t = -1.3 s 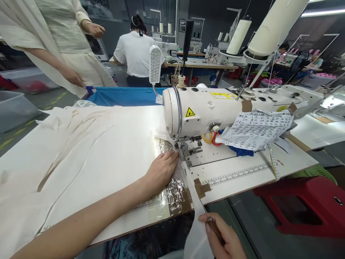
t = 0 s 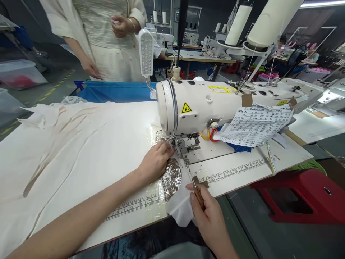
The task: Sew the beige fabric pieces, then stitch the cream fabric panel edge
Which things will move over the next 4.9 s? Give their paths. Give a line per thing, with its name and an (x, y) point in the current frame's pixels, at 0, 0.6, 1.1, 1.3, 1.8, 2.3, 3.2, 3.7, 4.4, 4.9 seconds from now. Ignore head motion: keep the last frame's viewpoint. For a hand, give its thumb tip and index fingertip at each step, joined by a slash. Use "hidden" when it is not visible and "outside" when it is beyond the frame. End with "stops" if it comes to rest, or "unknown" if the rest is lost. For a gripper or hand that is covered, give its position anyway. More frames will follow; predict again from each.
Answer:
sheer cream fabric piece: (182, 198) (178, 189) (175, 181) (174, 182) (181, 181) (178, 180) (186, 179) (170, 196) (169, 167) (169, 166)
wooden-handled awl: (197, 192) (191, 179) (187, 174) (187, 174) (192, 169) (188, 175) (205, 175) (178, 176) (183, 162) (181, 160)
left hand: (167, 154)/(175, 150) (166, 155)/(175, 150) (168, 156)/(175, 150) (168, 157)/(175, 150) (169, 158)/(174, 150) (168, 158)/(173, 150) (167, 157)/(174, 150) (168, 155)/(171, 153) (173, 149)/(171, 152) (173, 148)/(171, 150)
right hand: (192, 192)/(186, 188) (188, 179)/(181, 176) (185, 175)/(178, 172) (183, 175)/(178, 170) (183, 174)/(181, 168) (186, 181)/(180, 175) (209, 182)/(201, 174) (169, 181)/(161, 181) (186, 168)/(183, 164) (185, 166)/(181, 159)

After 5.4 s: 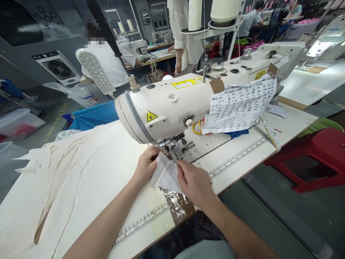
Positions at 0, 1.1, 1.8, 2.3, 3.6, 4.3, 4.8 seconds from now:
sheer cream fabric piece: (165, 174) (167, 173) (168, 173) (167, 173) (187, 199) (183, 193) (181, 192)
wooden-handled awl: (176, 165) (177, 164) hidden hidden (213, 209) (200, 188) (199, 193)
left hand: (166, 154)/(166, 157) (165, 154)/(165, 156) (166, 155)/(165, 155) (164, 154)/(163, 157) (170, 171)/(175, 159) (169, 174)/(175, 160) (168, 173)/(172, 158)
right hand: (180, 168)/(176, 162) (180, 169)/(176, 163) (179, 169)/(175, 163) (179, 169)/(176, 163) (216, 211)/(208, 216) (202, 194)/(203, 193) (199, 194)/(193, 188)

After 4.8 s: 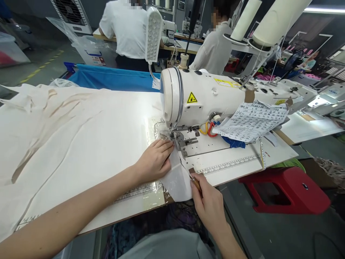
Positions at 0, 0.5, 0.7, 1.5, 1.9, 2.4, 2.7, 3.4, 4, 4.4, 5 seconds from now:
sheer cream fabric piece: (177, 177) (178, 177) (178, 176) (176, 167) (172, 165) (176, 164) (167, 142) (163, 137) (162, 134) (160, 129) (160, 127)
wooden-handled awl: (195, 182) (191, 176) (189, 173) (182, 165) (181, 161) (189, 173) (203, 170) (204, 170) (201, 166) hidden hidden
left hand: (170, 157)/(175, 146) (171, 156)/(175, 144) (172, 158)/(175, 146) (172, 157)/(176, 147) (167, 149)/(172, 140) (174, 160)/(176, 150) (174, 159)/(176, 149) (175, 162)/(177, 151) (175, 162)/(176, 149) (171, 154)/(173, 145) (170, 152)/(173, 144)
right hand: (196, 182)/(190, 176) (194, 178)/(186, 171) (193, 175)/(185, 169) (186, 169)/(180, 164) (184, 165)/(178, 160) (191, 174)/(184, 170) (199, 168)/(193, 166) (199, 168)/(194, 166) (202, 168)/(200, 158) (178, 166)/(172, 163) (175, 161)/(172, 158)

